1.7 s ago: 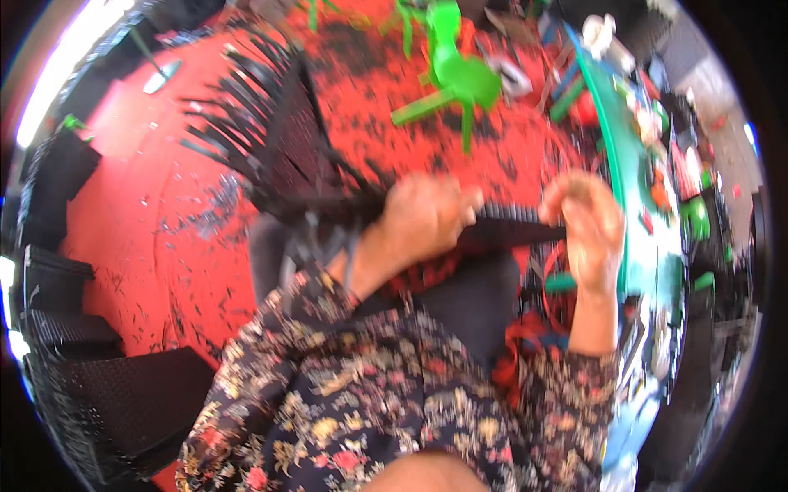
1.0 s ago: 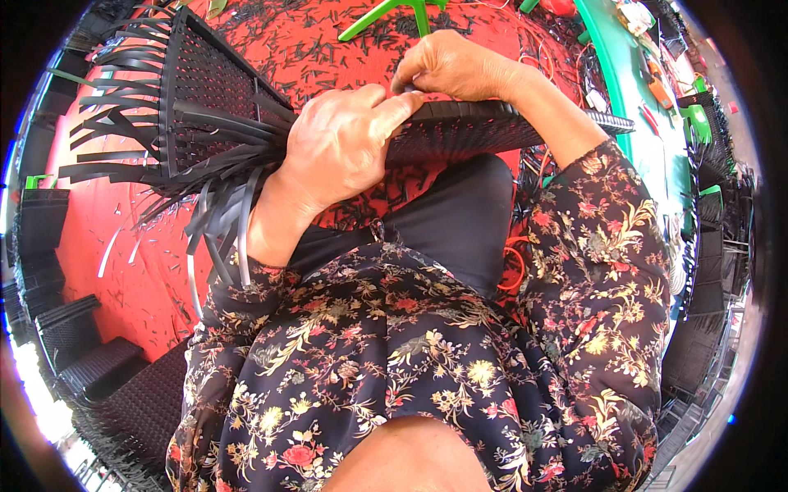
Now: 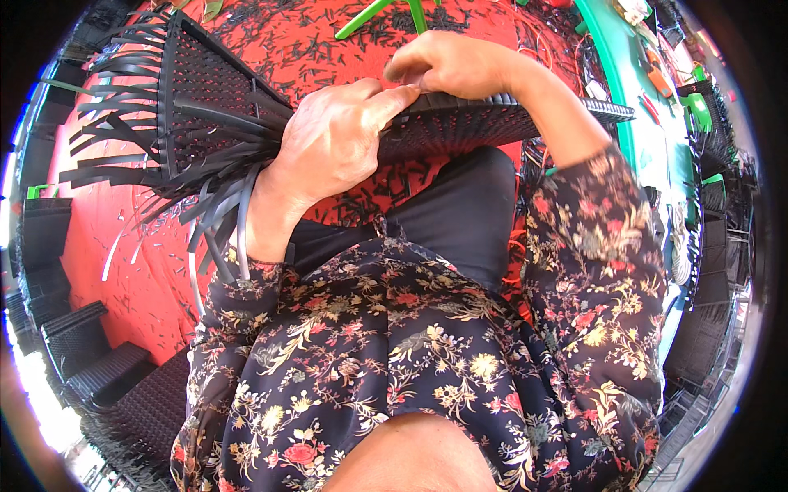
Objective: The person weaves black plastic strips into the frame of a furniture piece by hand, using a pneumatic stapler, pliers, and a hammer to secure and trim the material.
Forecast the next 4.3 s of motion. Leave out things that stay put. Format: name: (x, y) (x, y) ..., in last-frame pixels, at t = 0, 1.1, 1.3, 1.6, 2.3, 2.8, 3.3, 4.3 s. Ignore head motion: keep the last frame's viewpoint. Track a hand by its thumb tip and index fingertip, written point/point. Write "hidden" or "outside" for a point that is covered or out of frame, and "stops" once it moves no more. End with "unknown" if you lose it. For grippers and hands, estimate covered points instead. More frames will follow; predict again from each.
black woven furniture frame: (289, 123) (291, 141) (292, 144) (297, 137) (396, 145) (412, 135) (345, 141) (313, 144)
gray pneumatic stapler: (627, 248) (627, 248) (627, 248) (627, 248) (627, 248) (639, 234) (655, 232) (540, 187)
black plastic strip: (412, 84) (421, 151) (406, 144) (407, 79) (409, 104) hidden hidden hidden
left hand: (378, 117)/(409, 91) (392, 124)/(404, 102) (393, 130)/(393, 113) (409, 123)/(394, 107) (395, 112)/(395, 96) (380, 109)/(382, 90) (400, 115)/(412, 92) (443, 114)/(461, 101)
right hand: (412, 85)/(388, 74) (434, 183)/(449, 189) (431, 142)/(438, 146) (391, 36)/(401, 39) (406, 46)/(421, 34) (622, 222)/(644, 228) (637, 233)/(644, 227) (550, 241)/(547, 224)

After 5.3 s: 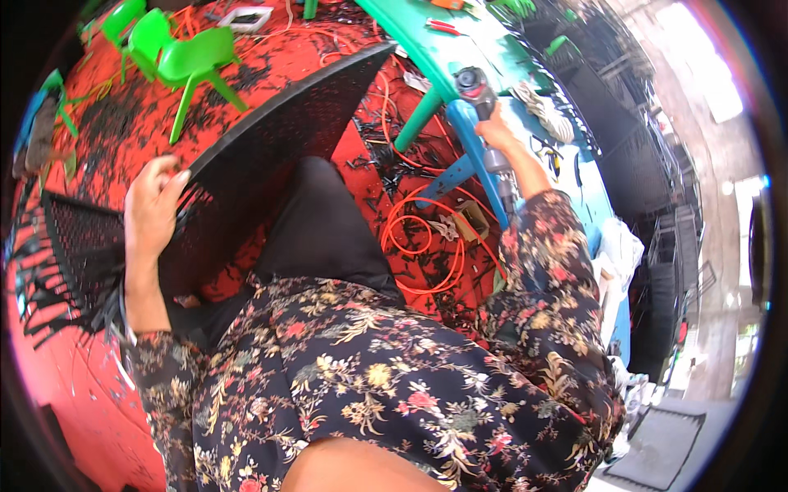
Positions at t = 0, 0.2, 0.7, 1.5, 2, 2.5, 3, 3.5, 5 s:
black woven furniture frame: (222, 203) (211, 202) (216, 174) (164, 225) (166, 244) (172, 237) (205, 203) (196, 202) (178, 224)
gray pneumatic stapler: (486, 117) (465, 99) (482, 118) stops
yellow-handled pliers: (561, 229) (561, 229) (559, 244) (432, 111) (174, 156) (275, 110) (580, 223) (558, 235) (558, 235)
wooden-handled hammer: (535, 217) (535, 217) (535, 217) (535, 217) (535, 217) (535, 217) (535, 217) (530, 216) (150, 208)
black plastic strip: hidden hidden (119, 160) (133, 160) (148, 159) hidden hidden hidden hidden
left hand: (181, 172)/(176, 162) (147, 186)/(140, 168) (125, 172)/(116, 151) (140, 162)/(144, 171) (154, 167)/(157, 166) (177, 216)/(173, 198) (154, 175)/(153, 158) (134, 166)/(136, 148) (130, 140)/(135, 129)
right hand: (473, 129)/(500, 99) (459, 114)/(480, 101) (550, 206)/(565, 204) (470, 121)/(474, 86) (231, 144)/(219, 114) (348, 99)/(346, 71) (576, 212)/(589, 215) (526, 203)/(542, 199) (264, 184)/(247, 131)

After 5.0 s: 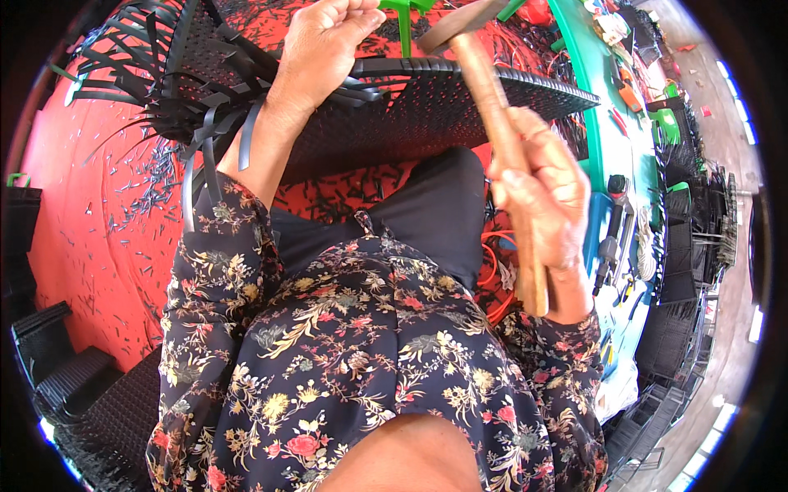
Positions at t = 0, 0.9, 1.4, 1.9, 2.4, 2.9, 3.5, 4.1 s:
black woven furniture frame: (351, 123) (351, 123) (318, 115) (335, 129) (318, 132) (308, 124) stops
wooden-handled hammer: (502, 135) (596, 303) (603, 325) stops
black plastic strip: hidden hidden (314, 177) (446, 59) (424, 29) (424, 78) (382, 66) (399, 81)
left hand: (370, 16)/(378, 10) (369, 18)/(378, 15) (442, 166)/(456, 152) (386, 60)/(379, 59) (399, 108)/(393, 89) (408, 117)/(393, 100) (404, 114)/(423, 95) (395, 114)/(416, 98)
right hand: (503, 171)/(506, 114) (579, 211)/(588, 191) (385, 108)/(384, 98) (419, 68)/(433, 77) (429, 50)/(424, 55) (416, 27)/(416, 41) (389, 74)/(386, 72) (411, 87)/(396, 81)

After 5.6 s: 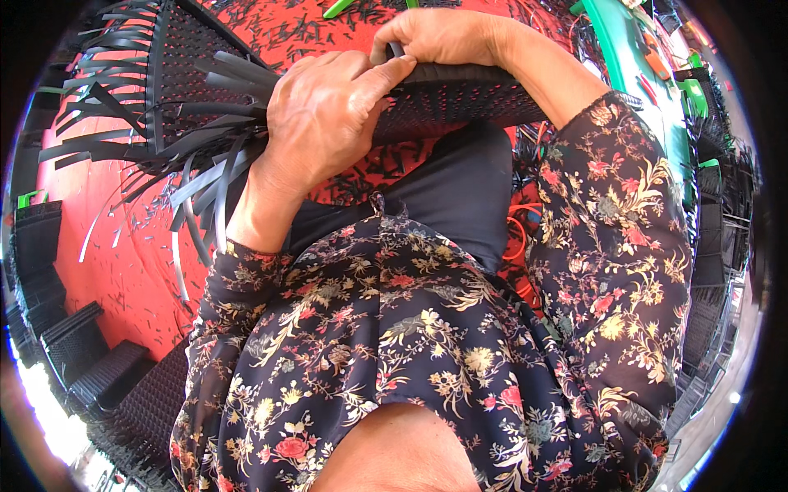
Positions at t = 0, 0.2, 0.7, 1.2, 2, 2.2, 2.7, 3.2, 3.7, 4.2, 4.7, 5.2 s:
black woven furniture frame: (283, 105) (280, 106) (278, 101) (276, 98) (278, 115) (281, 113) (290, 105) (299, 114) (290, 143) (282, 175) (284, 175) (354, 134)
black plastic strip: (395, 50) (395, 52) (408, 69) (390, 85) (410, 79) (402, 47) (393, 52) hidden hidden hidden hidden hidden
left hand: (377, 99)/(410, 60) (377, 95)/(408, 60) (377, 82)/(400, 58) (373, 81)/(401, 49) (397, 103)/(376, 88) (405, 95)/(380, 86) (411, 88)/(397, 75) (406, 107)/(389, 102) (389, 166)/(393, 140) (395, 202)/(403, 161) (399, 208)/(407, 169) (380, 161)/(390, 135)
right hand: (392, 72)/(373, 72) (392, 70)/(361, 64) (411, 61)/(405, 31) (410, 134)/(416, 121) (401, 31)/(410, 57) (373, 1)/(407, 13) (371, 39)/(393, 34) (517, 102)/(534, 84) (509, 122)/(515, 114) (515, 136)/(531, 118) (514, 142)/(532, 120) (536, 141)/(552, 106)

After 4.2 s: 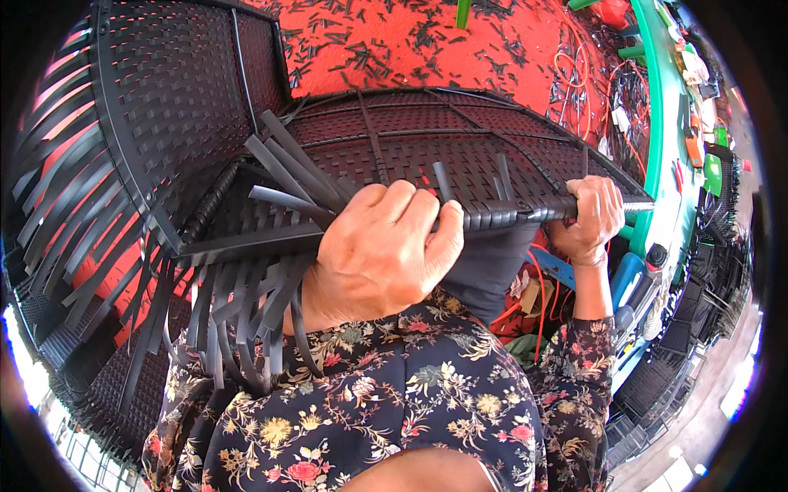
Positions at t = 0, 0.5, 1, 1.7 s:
black woven furniture frame: (314, 166) (315, 165) (413, 159) (387, 99)
left hand: (430, 238)/(453, 206) (431, 245)/(453, 213) (424, 188)/(446, 169) (393, 112)/(411, 94)
right hand: (552, 196)/(574, 187) (549, 200)/(573, 188) (570, 211)/(600, 190) (610, 342)/(614, 342)

